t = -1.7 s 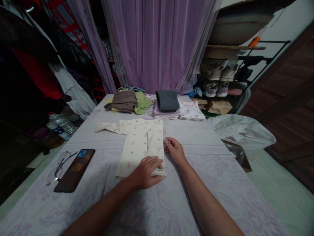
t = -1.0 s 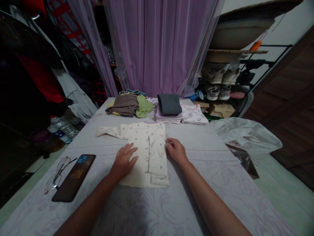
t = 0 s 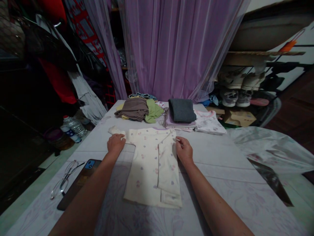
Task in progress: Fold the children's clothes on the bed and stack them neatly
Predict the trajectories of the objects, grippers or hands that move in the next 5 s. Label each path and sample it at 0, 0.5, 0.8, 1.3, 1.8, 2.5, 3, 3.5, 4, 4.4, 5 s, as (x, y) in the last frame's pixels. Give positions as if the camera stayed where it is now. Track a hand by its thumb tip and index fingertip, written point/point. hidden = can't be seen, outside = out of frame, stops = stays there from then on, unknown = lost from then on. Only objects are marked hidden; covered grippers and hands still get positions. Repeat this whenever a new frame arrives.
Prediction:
cream patterned long-sleeve child's shirt: (153, 163) (153, 167) (154, 166) (160, 164) (163, 166) (161, 165) (160, 164) (160, 163) (160, 165) stops
left hand: (123, 139)/(123, 136) (148, 142)/(153, 136) (141, 152)/(139, 144) (146, 176)/(145, 162) (154, 179)/(155, 175) (154, 144)/(153, 137) (157, 140)/(156, 133) (161, 145)/(161, 137) (155, 149)/(158, 142) (156, 139)/(158, 140) (148, 157)/(145, 157)
right hand: (178, 142)/(175, 138) (150, 130)/(152, 129) (165, 127)/(164, 126) (179, 127)/(178, 126) (181, 136)/(179, 133) (155, 182)/(149, 170) (150, 189)/(146, 171) (152, 189)/(147, 173) (169, 155)/(165, 151) (167, 149)/(163, 143) (169, 133)/(170, 136)

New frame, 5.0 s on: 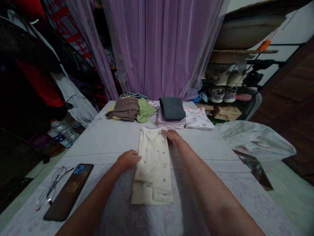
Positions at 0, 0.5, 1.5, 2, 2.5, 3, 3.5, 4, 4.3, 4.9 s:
cream patterned long-sleeve child's shirt: (153, 165) (154, 163) (163, 149) (160, 150) (160, 151) (160, 156) (155, 157) stops
left hand: (140, 157)/(137, 157) (142, 163)/(139, 163) (151, 162)/(155, 153) (145, 162)/(143, 151) (136, 161)/(140, 155) (135, 162)/(137, 155) (125, 153)/(122, 149) (129, 142)/(128, 141) (124, 146)/(121, 143) (127, 160)/(128, 160)
right hand: (161, 131)/(162, 134) (165, 130)/(164, 129) (196, 150)/(196, 142) (189, 145)/(188, 140) (190, 150)/(190, 144) (186, 152)/(180, 148) (175, 150)/(171, 146) stops

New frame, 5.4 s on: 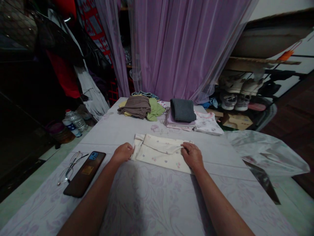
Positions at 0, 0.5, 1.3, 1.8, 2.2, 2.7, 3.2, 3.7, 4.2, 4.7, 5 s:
left hand: (133, 151)/(133, 151) (136, 150)/(136, 148) (132, 152)/(130, 155) (137, 145)/(139, 143) (140, 148)/(142, 144) (138, 138)/(139, 135) (138, 133)/(137, 130) (133, 148)/(133, 142) (133, 152)/(132, 153) (132, 162)/(134, 158) (132, 165)/(135, 158)
right hand: (184, 148)/(181, 145) (184, 148)/(181, 146) (184, 148)/(181, 146) (184, 148)/(181, 145) (180, 148)/(179, 145) (180, 139)/(181, 143) (186, 138)/(184, 136) (179, 157)/(179, 156) (179, 162)/(179, 161) (183, 172)/(181, 170) (179, 170)/(180, 170)

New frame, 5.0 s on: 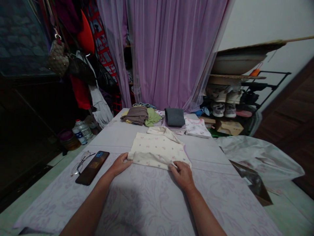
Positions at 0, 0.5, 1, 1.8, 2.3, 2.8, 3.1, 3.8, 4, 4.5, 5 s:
left hand: (131, 161)/(134, 157) (129, 165)/(131, 165) (126, 155)/(129, 157) (138, 133)/(138, 133) (141, 133)/(140, 129) (135, 174)/(141, 164) (134, 166)/(138, 162) (139, 148)/(140, 148) (140, 143)/(140, 142) (133, 149)/(132, 143) (133, 149)/(132, 144)
right hand: (170, 165)/(172, 166) (175, 170)/(171, 169) (175, 169)/(171, 168) (174, 169)/(170, 167) (173, 168)/(170, 166) (172, 165)/(170, 165) (172, 163)/(170, 163) (177, 158)/(176, 158) (178, 156)/(177, 156) (181, 152)/(182, 153) (187, 148)/(183, 153)

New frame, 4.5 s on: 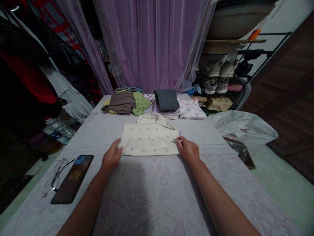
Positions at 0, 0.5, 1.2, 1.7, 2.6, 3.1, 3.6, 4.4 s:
left hand: (121, 147)/(120, 140) (121, 148)/(119, 140) (121, 146)/(119, 145) (120, 147)/(120, 140) (137, 125)/(134, 120) (128, 145)/(125, 136) (144, 151)/(146, 143) (127, 152)/(135, 148)
right hand: (176, 141)/(177, 140) (183, 135)/(178, 141) (183, 146)/(183, 151) (183, 148)/(181, 147) (178, 147)/(176, 145) (177, 148)/(175, 146) (162, 147)/(159, 140) (158, 150)/(156, 150)

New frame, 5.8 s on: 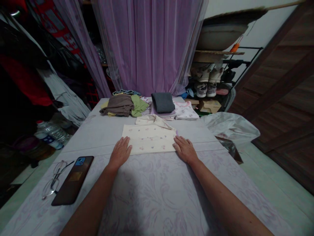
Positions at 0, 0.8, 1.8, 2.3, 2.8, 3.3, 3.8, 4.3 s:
left hand: (130, 146)/(129, 139) (130, 148)/(133, 141) (131, 148)/(132, 141) (130, 148)/(131, 142) (131, 147)/(132, 141) (140, 149)/(139, 141) (127, 152)/(126, 143) (121, 141)/(120, 141)
right hand: (175, 144)/(173, 139) (176, 145)/(174, 142) (161, 145)/(158, 138) (153, 149)/(153, 140) (160, 147)/(160, 139) (156, 151)/(156, 142) (169, 149)/(169, 142) (178, 137)/(178, 137)

